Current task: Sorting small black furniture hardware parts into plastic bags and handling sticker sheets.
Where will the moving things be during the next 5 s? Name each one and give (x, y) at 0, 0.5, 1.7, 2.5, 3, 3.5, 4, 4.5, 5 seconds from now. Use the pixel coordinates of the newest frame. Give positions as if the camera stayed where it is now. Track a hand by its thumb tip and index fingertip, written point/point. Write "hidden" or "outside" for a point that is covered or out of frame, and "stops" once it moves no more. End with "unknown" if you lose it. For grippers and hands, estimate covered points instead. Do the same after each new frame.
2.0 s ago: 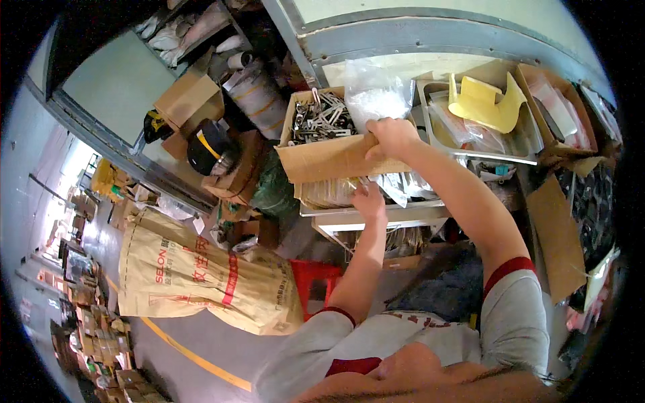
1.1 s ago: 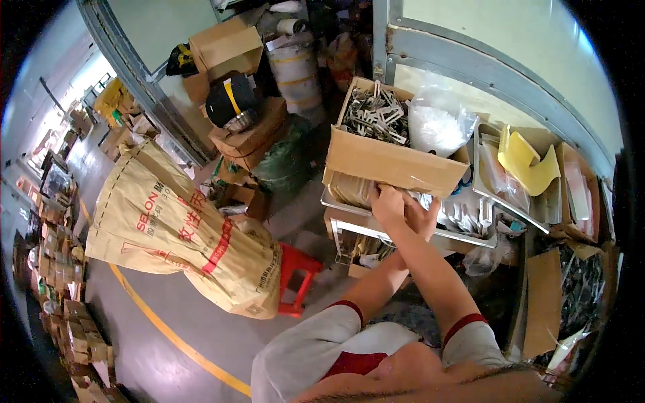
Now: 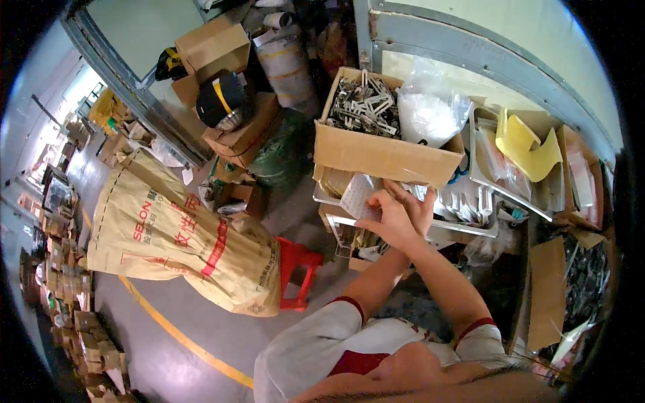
white sticker sheet: (360, 195) (368, 210) (371, 206) (365, 204) (366, 200) (357, 201) (361, 202) (359, 206) (361, 200)
left hand: (430, 186)/(385, 179) (434, 194)/(403, 186) (436, 189)/(403, 181) (436, 192)/(391, 183) (437, 189)/(390, 182) (428, 194)/(383, 187) (433, 191)/(385, 183) stops
right hand: (361, 220)/(370, 201) (376, 204)/(388, 197) (383, 199)/(388, 197) (375, 214)/(376, 207) (375, 229)/(370, 211) (361, 226)/(363, 216) (373, 214)/(370, 205) (367, 220)/(370, 199) (375, 219)/(369, 211)

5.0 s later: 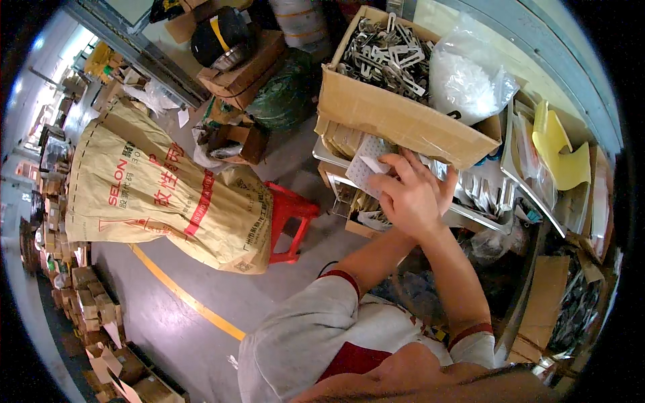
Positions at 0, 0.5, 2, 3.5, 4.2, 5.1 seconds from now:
white sticker sheet: (369, 165) (370, 168) (388, 182) (514, 379) (558, 345) (578, 316)
white sticker sheet: hidden hidden (382, 178) (511, 377) hidden hidden
left hand: (452, 168)/(403, 148) (450, 167)/(403, 148) (451, 164)/(401, 146) (485, 304)/(487, 300) (444, 329)/(453, 314) (493, 331)/(504, 323)
right hand: (383, 190)/(378, 180) (381, 186)/(384, 173) (402, 229)/(414, 227) outside (538, 357)/(548, 356) (550, 328)/(557, 322)

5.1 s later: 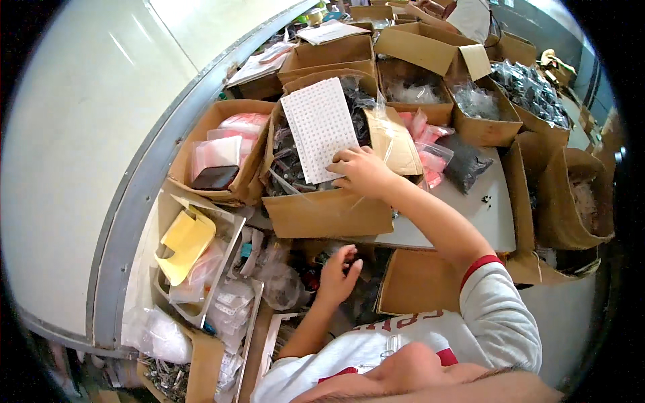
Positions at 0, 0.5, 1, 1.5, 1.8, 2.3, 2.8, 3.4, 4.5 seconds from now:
bundle of small red-striped zip bags: hidden (430, 144) (457, 215) (436, 238) (446, 250) (456, 247) (455, 238) (475, 232) (460, 217)
clear plastic outer bag: hidden (430, 144) (455, 215) (433, 236) (444, 248) (455, 246) (460, 242) (442, 241) (330, 295)
left hand: (359, 262)/(352, 246) (440, 157)/(439, 150) (452, 218)/(447, 218) (438, 248)/(438, 249) (447, 256)/(444, 255) (451, 252)/(446, 257) (453, 258)/(451, 251) (427, 243)/(424, 245) (323, 302)/(318, 301)
right hand: (339, 180)/(331, 170) (559, 351)/(546, 368) (460, 241)/(464, 221) (448, 257)/(449, 247) (456, 251)/(456, 245) (463, 255)/(464, 245) (450, 254)/(456, 239) (472, 232)/(466, 227) (463, 222)/(465, 212)

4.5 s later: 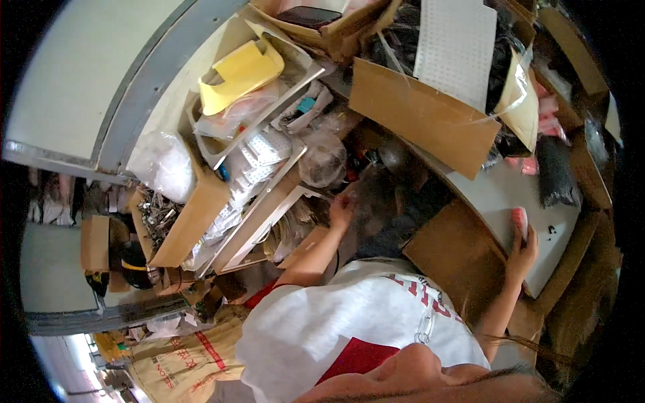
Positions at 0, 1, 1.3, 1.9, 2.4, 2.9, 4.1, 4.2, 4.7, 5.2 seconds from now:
bundle of small red-striped zip bags: (520, 224) (513, 234) (546, 247) (547, 226) (540, 209) (541, 205) (538, 197) (540, 197) (545, 217) (548, 225)
small clear zip bag: hidden hidden hidden hidden hidden (535, 207) (539, 265) stops
left hand: (350, 199)/(346, 195) (501, 217)/(500, 200) (530, 215)/(521, 212) (530, 185)/(522, 198) (528, 177)/(526, 185) (533, 170)/(517, 171) (527, 171)/(520, 172) (528, 168)/(523, 164) (463, 281)/(469, 282) (461, 285)/(467, 282)
right hand: (519, 232)/(527, 225) (501, 233)/(508, 221) (531, 223)/(531, 223) (530, 201)/(530, 211) (526, 194)/(530, 203) (548, 203)/(549, 198) (526, 183)/(527, 186) (527, 185)/(530, 186) (527, 209)/(537, 205) (539, 269)/(546, 266)

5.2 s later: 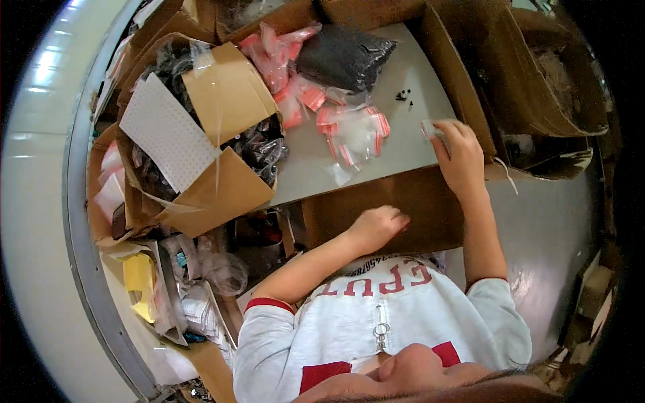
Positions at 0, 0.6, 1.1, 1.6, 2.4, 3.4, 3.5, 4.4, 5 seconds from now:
white sticker sheet: (168, 131) (168, 131) (162, 142) (189, 108) (179, 120) (305, 176) (295, 188) (372, 224) (381, 220)
small clear zip bag: (431, 129) (392, 146) hidden hidden hidden hidden hidden hidden hidden
left hand: (400, 226)/(403, 218) (240, 135)/(209, 127) (185, 155)/(145, 161) (178, 128)/(167, 133) (152, 140)/(153, 137) (285, 243)/(281, 231) (283, 254)/(260, 235) (362, 221)/(358, 211) (375, 210)/(368, 203)
right hand: (435, 136)/(438, 123) (394, 170)/(386, 144) (537, 354)/(557, 339) outside (350, 187)/(346, 178) (338, 218)/(328, 156) (358, 226)/(340, 170) (387, 219)/(390, 204) (407, 200)/(407, 194)

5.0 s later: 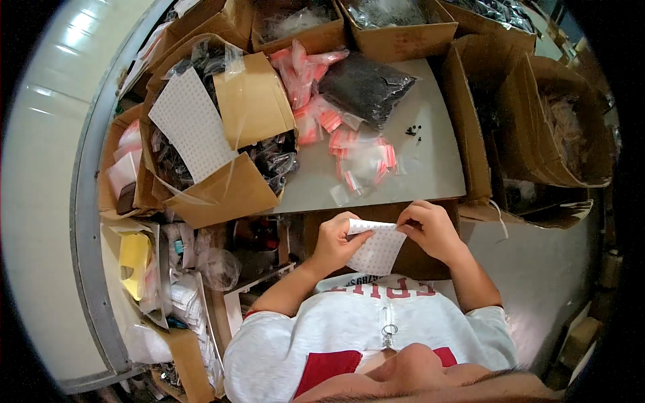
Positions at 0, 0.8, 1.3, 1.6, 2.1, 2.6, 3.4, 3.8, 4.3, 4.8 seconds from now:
white sticker sheet: (375, 243) (362, 240) (367, 245) (364, 245) (364, 235) (373, 240) (360, 241) (349, 244) (314, 248) (319, 243)
left hand: (371, 233)/(366, 225) (354, 229)/(350, 222) (362, 238)/(358, 230) (359, 239)/(356, 229) (362, 230)/(360, 221) (369, 236)/(368, 227) (350, 231)/(351, 222) (344, 232)/(343, 224) (303, 236)/(302, 230) (310, 232)/(307, 226)
right hand: (402, 228)/(403, 222) (417, 171)/(418, 153) (412, 198)/(417, 172) (383, 179)/(382, 170) (400, 196)/(409, 172) (411, 179)/(414, 172) (380, 223)/(378, 209) (364, 228)/(367, 221) (402, 248)/(395, 235) (380, 236)/(375, 228)

